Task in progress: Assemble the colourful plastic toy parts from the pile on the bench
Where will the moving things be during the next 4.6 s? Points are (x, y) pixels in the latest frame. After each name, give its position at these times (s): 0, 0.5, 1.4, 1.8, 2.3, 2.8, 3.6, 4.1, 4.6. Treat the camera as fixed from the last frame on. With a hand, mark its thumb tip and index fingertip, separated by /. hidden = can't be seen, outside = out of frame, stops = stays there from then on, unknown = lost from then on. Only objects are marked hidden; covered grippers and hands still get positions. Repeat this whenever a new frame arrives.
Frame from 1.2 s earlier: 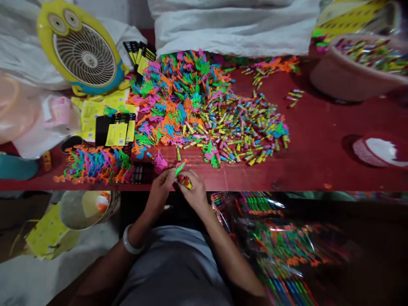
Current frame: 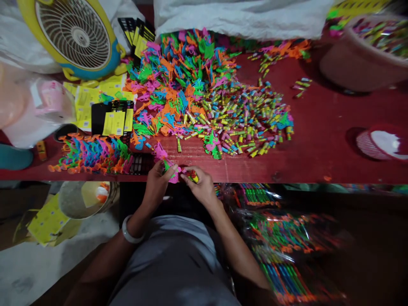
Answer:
green and pink plastic toy: (171, 171) (200, 154) stops
pink plastic toy: (160, 153) (159, 152) (168, 160) (167, 161) (172, 161) (232, 127) stops
orange and blue plastic toy: hidden hidden hidden hidden hidden hidden (175, 152) (165, 150) (168, 164)
bunch of small yellow tubes: (193, 176) (230, 159) (188, 173) (183, 176) (185, 177) (178, 153) (184, 138) (184, 163) (188, 165)
left hand: (177, 165)/(175, 164) (170, 155)/(161, 156) (175, 161)/(173, 160) (172, 160)/(169, 162) (176, 161)/(175, 163) (166, 134)/(174, 121) (166, 156)/(173, 157) (168, 150)/(169, 152) (178, 163)/(175, 160)
right hand: (182, 175)/(181, 171) (216, 152)/(218, 147) (177, 172)/(180, 171) (175, 175)/(174, 172) (181, 176)/(176, 171) (178, 152)/(171, 147) (175, 137)/(179, 141) (173, 158)/(177, 161) (177, 163)/(176, 160)

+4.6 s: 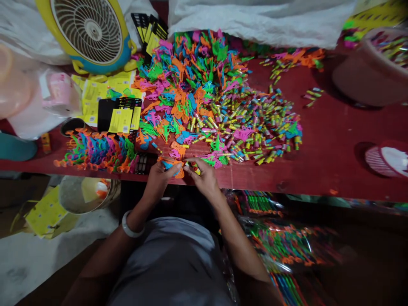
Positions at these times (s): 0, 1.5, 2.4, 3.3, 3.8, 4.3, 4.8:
orange and pink plastic toy: (178, 151) (182, 155) (170, 169) (175, 174) (174, 175) hidden hidden
bunch of small yellow tubes: (194, 168) (198, 161) (196, 172) (193, 172) (188, 174) hidden hidden
left hand: (185, 166)/(182, 163) (179, 160)/(180, 153) (175, 164)/(173, 163) (185, 170)/(180, 177) (184, 169)/(179, 178) (173, 138)/(166, 135) (167, 148)/(165, 138)
right hand: (183, 166)/(182, 163) (188, 158)/(189, 153) (185, 171)/(186, 171) (184, 171)/(180, 168) (187, 175)/(179, 169) unknown

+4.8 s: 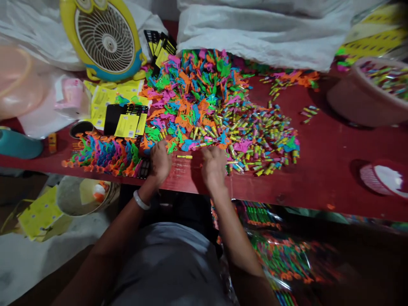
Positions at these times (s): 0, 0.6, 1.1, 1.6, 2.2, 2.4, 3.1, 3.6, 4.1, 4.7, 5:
orange and green plastic toy: (170, 147) (179, 160) (184, 169) (175, 173) (176, 174) (176, 173) (204, 156) (260, 144) stops
green plastic toy: hidden hidden hidden hidden hidden hidden hidden (169, 148) (187, 160) (180, 178) (178, 175)
bunch of small yellow tubes: hidden (205, 165) (202, 173) (199, 177) (192, 178) (191, 179) (215, 172) (197, 163) (200, 161) (201, 176) (196, 175)
left hand: (170, 154)/(169, 145) (179, 163)/(175, 162) (180, 167)/(179, 166) (182, 169)/(179, 165) (183, 172)/(179, 172) (183, 171)/(179, 172) (181, 162)/(178, 160) (179, 169)/(179, 158) (177, 172)/(178, 166) (182, 171)/(176, 171) (177, 167)/(173, 165)
right hand: (205, 156)/(197, 151) (197, 162)/(197, 160) (189, 168)/(190, 172) (185, 175)/(185, 170) (183, 179)/(180, 167) (183, 179)/(179, 167) (207, 168)/(205, 159) (190, 159)/(187, 154) (190, 155)/(193, 159) (192, 175)/(191, 167) (191, 173)/(186, 164)

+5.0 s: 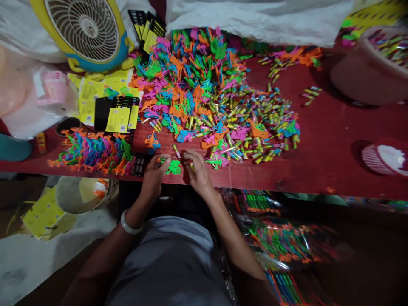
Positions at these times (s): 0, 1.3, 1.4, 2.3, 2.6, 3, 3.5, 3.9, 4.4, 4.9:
green plastic toy: (173, 167) (169, 169) (168, 171) (244, 126) stops
blue and pink plastic toy: (184, 136) (184, 136) (184, 136) (185, 138) (190, 146) (169, 156) (173, 164) (172, 162) (211, 147) (264, 132)
bunch of small yellow tubes: (192, 167) (185, 172) (184, 174) (199, 161) (204, 156) (196, 163) (189, 163) (186, 164) (221, 154) hidden
left hand: (172, 160)/(168, 158) (175, 163)/(169, 163) (174, 165)/(168, 165) (170, 159)/(171, 154) (180, 156)/(182, 159) (178, 158)/(176, 159) (178, 162)/(178, 164) (176, 162)/(176, 166) (173, 155)/(173, 152) (160, 148)/(156, 141)
right hand: (187, 165)/(182, 156) (182, 171)/(179, 169) (182, 173)/(177, 171) (187, 141)/(178, 135) (194, 149)/(190, 146) (184, 161)/(185, 159) (186, 164)/(180, 159) (183, 166)/(179, 159) (217, 156)/(218, 146) (166, 159)/(159, 155)

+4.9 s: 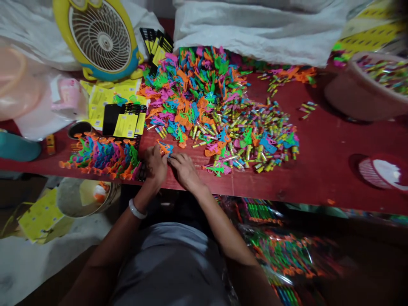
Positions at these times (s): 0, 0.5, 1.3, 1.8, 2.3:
orange and blue plastic toy: (165, 150) (180, 152) (177, 166) (178, 166) (190, 163)
left hand: (165, 154)/(161, 147) (173, 155)/(173, 154) (183, 164)/(178, 166) (182, 165)/(177, 166) (190, 158)/(189, 158)
right hand: (171, 164)/(163, 161) (182, 158)/(187, 151) (187, 167)/(185, 161) (190, 166)/(184, 163) (200, 169)/(194, 164)

